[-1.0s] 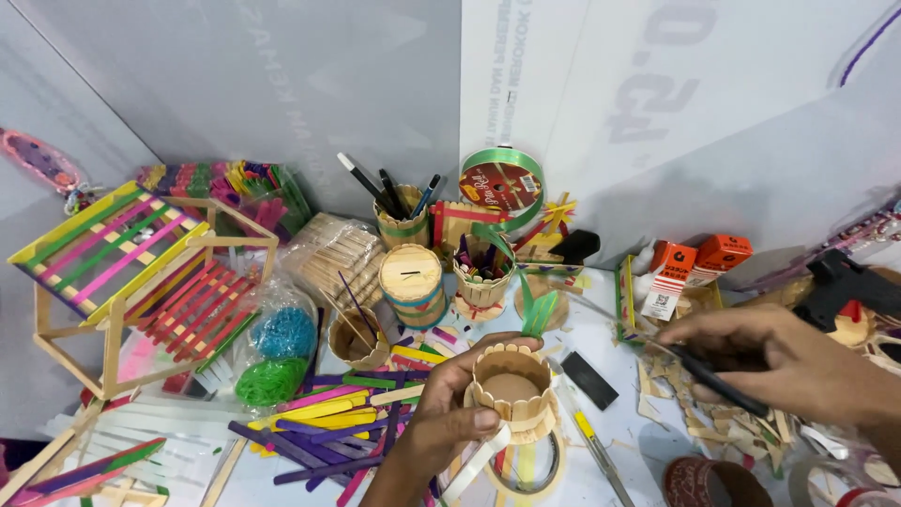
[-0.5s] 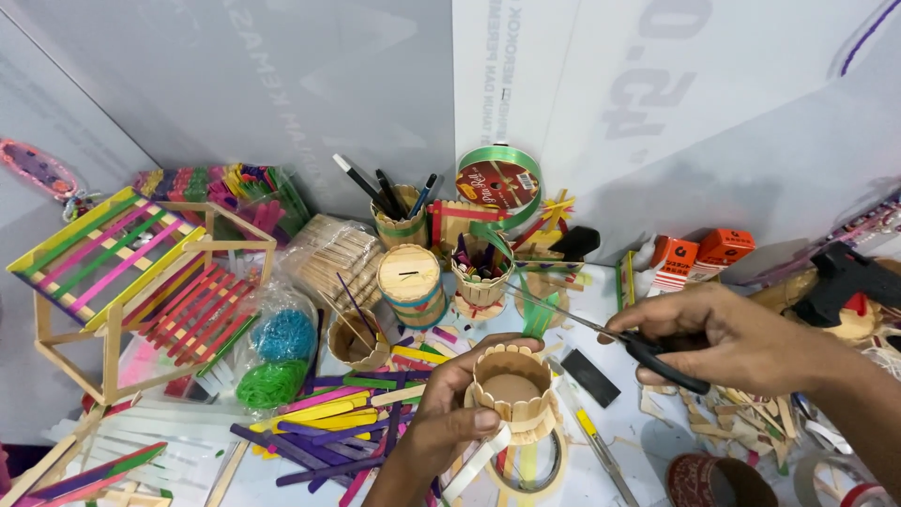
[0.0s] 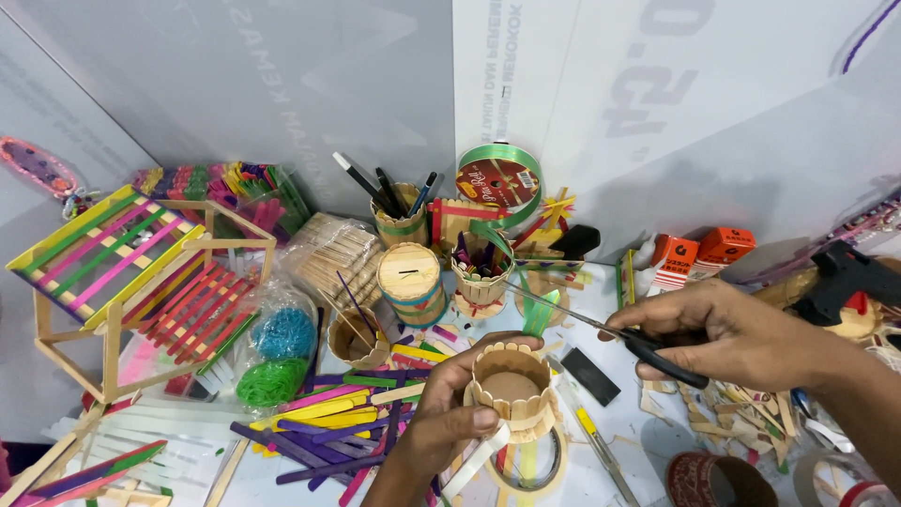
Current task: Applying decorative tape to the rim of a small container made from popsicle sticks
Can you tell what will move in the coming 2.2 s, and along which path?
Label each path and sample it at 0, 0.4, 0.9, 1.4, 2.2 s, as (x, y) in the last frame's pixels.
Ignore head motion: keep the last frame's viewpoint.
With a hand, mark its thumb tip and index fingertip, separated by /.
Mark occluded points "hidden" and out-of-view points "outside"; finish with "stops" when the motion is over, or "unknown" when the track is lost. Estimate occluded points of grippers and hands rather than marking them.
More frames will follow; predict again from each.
black-handled scissors: (621, 335) (622, 335) (622, 334) (641, 338) (589, 461)
right hand: (639, 365)/(598, 331) (639, 364)/(598, 333) (641, 361)/(601, 333) (673, 389)/(639, 338) (588, 497)/(597, 458)

